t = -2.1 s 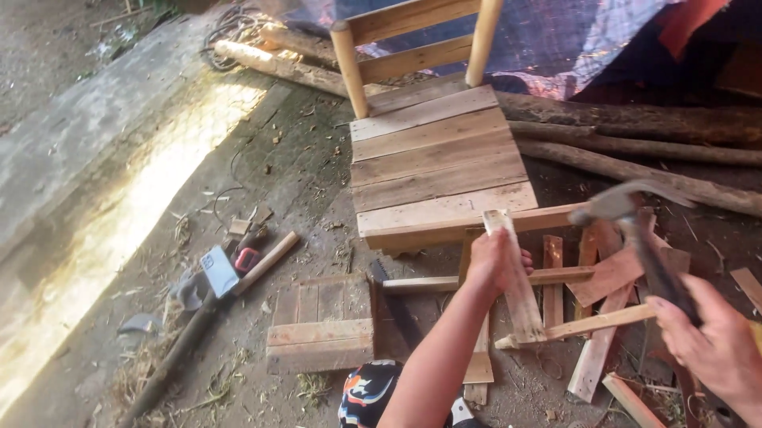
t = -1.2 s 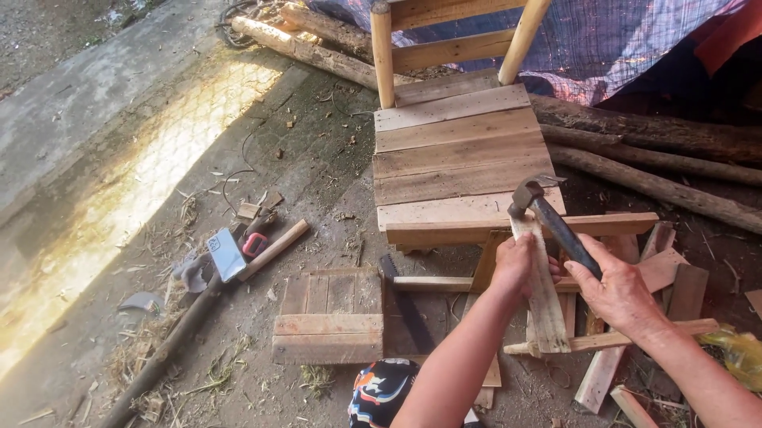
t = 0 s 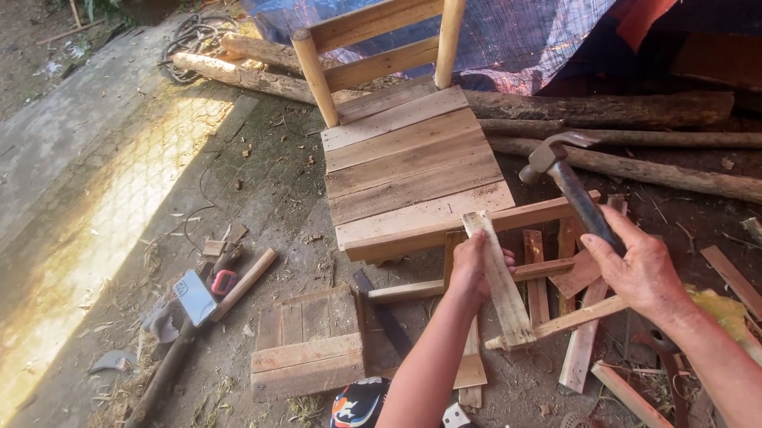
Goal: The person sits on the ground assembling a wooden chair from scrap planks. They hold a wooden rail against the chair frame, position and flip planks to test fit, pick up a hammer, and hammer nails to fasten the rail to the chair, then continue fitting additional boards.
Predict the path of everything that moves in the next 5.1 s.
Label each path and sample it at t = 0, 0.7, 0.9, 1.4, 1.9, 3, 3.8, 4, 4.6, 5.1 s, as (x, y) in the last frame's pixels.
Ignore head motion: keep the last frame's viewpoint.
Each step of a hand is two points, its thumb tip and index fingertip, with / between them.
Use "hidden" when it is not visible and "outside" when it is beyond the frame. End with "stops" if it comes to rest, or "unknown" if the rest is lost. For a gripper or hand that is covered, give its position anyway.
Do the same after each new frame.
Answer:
claw hammer: (574, 193) (511, 219) (510, 221) (510, 216) (504, 213) (569, 196) (712, 390) (703, 411) (710, 415) (710, 415)
wooden frame of slat and rails: (498, 279) (499, 278) (499, 278) (501, 278) (500, 278) (497, 279) (492, 283) (488, 284) stops
wide pale plank: (579, 273) (579, 273) (579, 273) (579, 273) (579, 273) (579, 273) (579, 273) (579, 273) (579, 273) (601, 269)
left hand: (476, 231)/(496, 239) (477, 229)/(493, 235) (477, 229)/(489, 236) (481, 229)/(490, 236) (481, 229)/(490, 237) (481, 232)/(489, 237) (479, 234)/(492, 241) (477, 236)/(486, 240) (475, 239)/(483, 246) (476, 239)/(484, 251)
right hand: (588, 245)/(585, 214) (538, 263)/(535, 227) (537, 264)/(535, 229) (539, 261)/(534, 225) (535, 260)/(532, 221) (581, 246)/(576, 215) (679, 396)/(688, 401) (671, 414)/(673, 415) (612, 350)/(617, 355) (577, 290)/(587, 289)

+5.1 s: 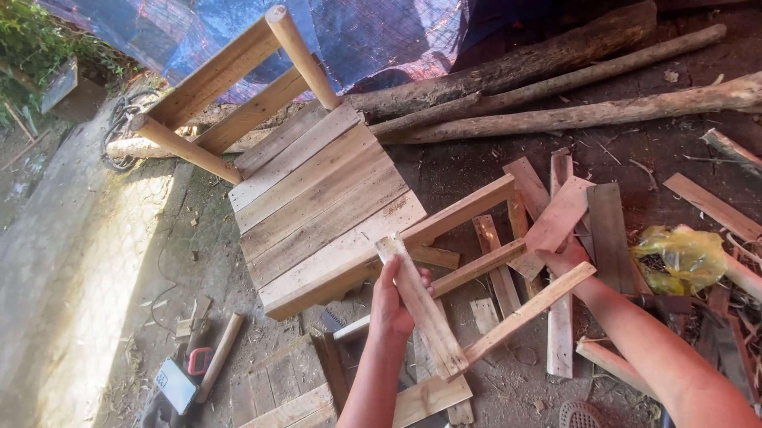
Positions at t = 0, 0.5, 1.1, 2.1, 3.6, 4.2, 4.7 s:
wide pale plank: (555, 224) (526, 212) (564, 215) (558, 210) (592, 209) stops
short round wooden stick: (519, 224) (519, 224) (519, 224) (519, 224) (539, 210) (557, 218) (551, 253)
right hand: (540, 252)/(553, 246) (538, 249)/(543, 241) (577, 246)/(586, 232) (534, 244)/(542, 250) (549, 203)/(526, 192) (543, 207)/(561, 214) (528, 235)/(547, 237)

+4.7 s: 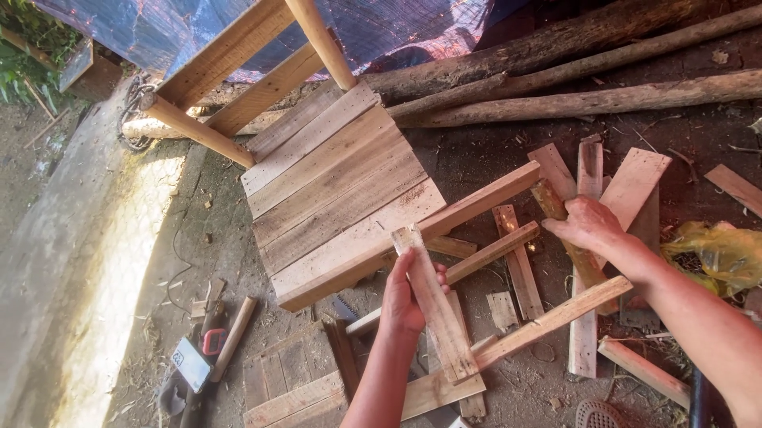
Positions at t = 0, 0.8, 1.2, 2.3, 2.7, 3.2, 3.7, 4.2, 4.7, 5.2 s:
short round wooden stick: (573, 244) (563, 240) (564, 240) (552, 232) (552, 231) (552, 232) (547, 233) (537, 235) stops
right hand: (549, 225)/(569, 227) (541, 222)/(558, 217) (541, 221)/(558, 214) (535, 216)/(547, 204) (532, 213)/(546, 196) (534, 214)/(547, 197) (530, 228)/(546, 194) (578, 253)/(579, 221) (574, 312)/(559, 271) (514, 344)/(488, 326)

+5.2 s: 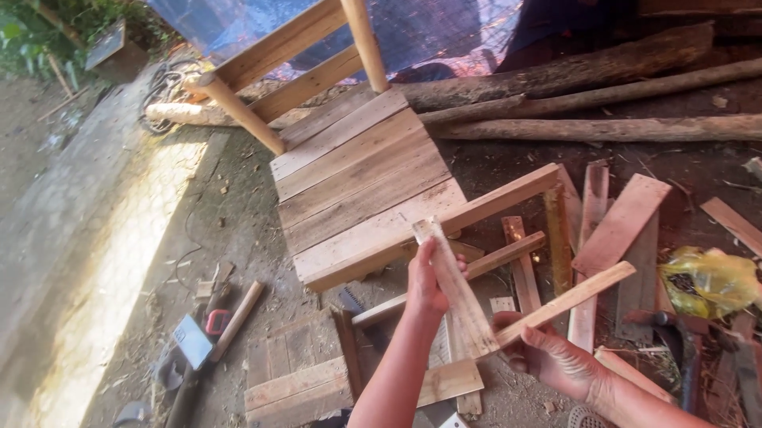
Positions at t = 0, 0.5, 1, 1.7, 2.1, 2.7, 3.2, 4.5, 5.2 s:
short round wooden stick: (557, 238) (557, 238) (557, 238) (534, 228) (558, 216) (555, 226) (558, 235) (574, 218) (533, 218)
right hand: (523, 337)/(497, 322) (520, 327)/(504, 326) (518, 331)/(502, 325) (541, 263)/(550, 240) (556, 247)/(560, 240) (544, 236)/(552, 222) (554, 262)/(560, 243) (571, 224)/(560, 215) (524, 231)/(517, 218)

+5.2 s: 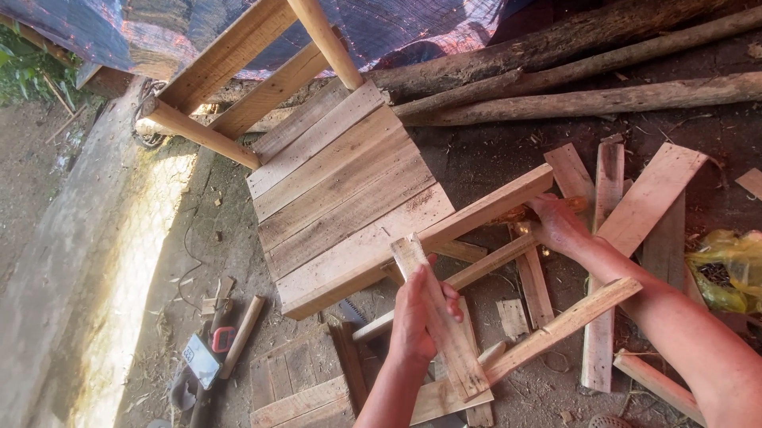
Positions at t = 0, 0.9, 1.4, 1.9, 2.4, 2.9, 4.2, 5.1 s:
short round wooden stick: (538, 210) (523, 216) (520, 217) (499, 218) (521, 218) (525, 218) (551, 221) (581, 294)
right hand: (530, 226)/(521, 211) (518, 231)/(507, 219) (517, 235)/(506, 220) (487, 227)/(474, 202) (509, 229)/(502, 222) (514, 231)/(501, 217) (536, 231)/(526, 213) (570, 257)/(582, 260)

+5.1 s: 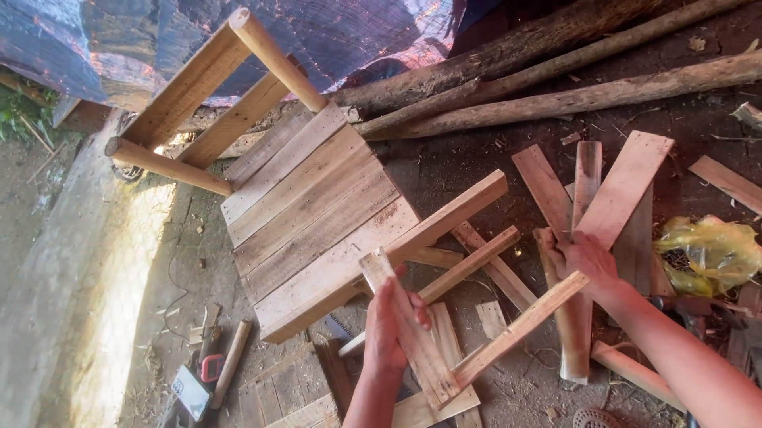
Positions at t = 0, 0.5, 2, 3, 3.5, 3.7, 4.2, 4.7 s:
wide pale plank: (621, 190) (678, 176) (672, 186) stops
short round wooden stick: (560, 291) (529, 301) stops
long narrow pale plank: (581, 256) (614, 256) stops
short brown plank: (545, 190) (545, 190) (550, 203) (540, 213) (537, 214) (533, 214) stops
dark grey plank: (636, 244) (672, 239) (664, 254) stops
right hand: (547, 256)/(560, 257) (601, 256)/(598, 248) (570, 216)/(565, 209) (567, 230)/(560, 219) (554, 233)/(552, 222) (552, 233)/(552, 225) (543, 235)/(547, 221) (535, 243)/(549, 223)

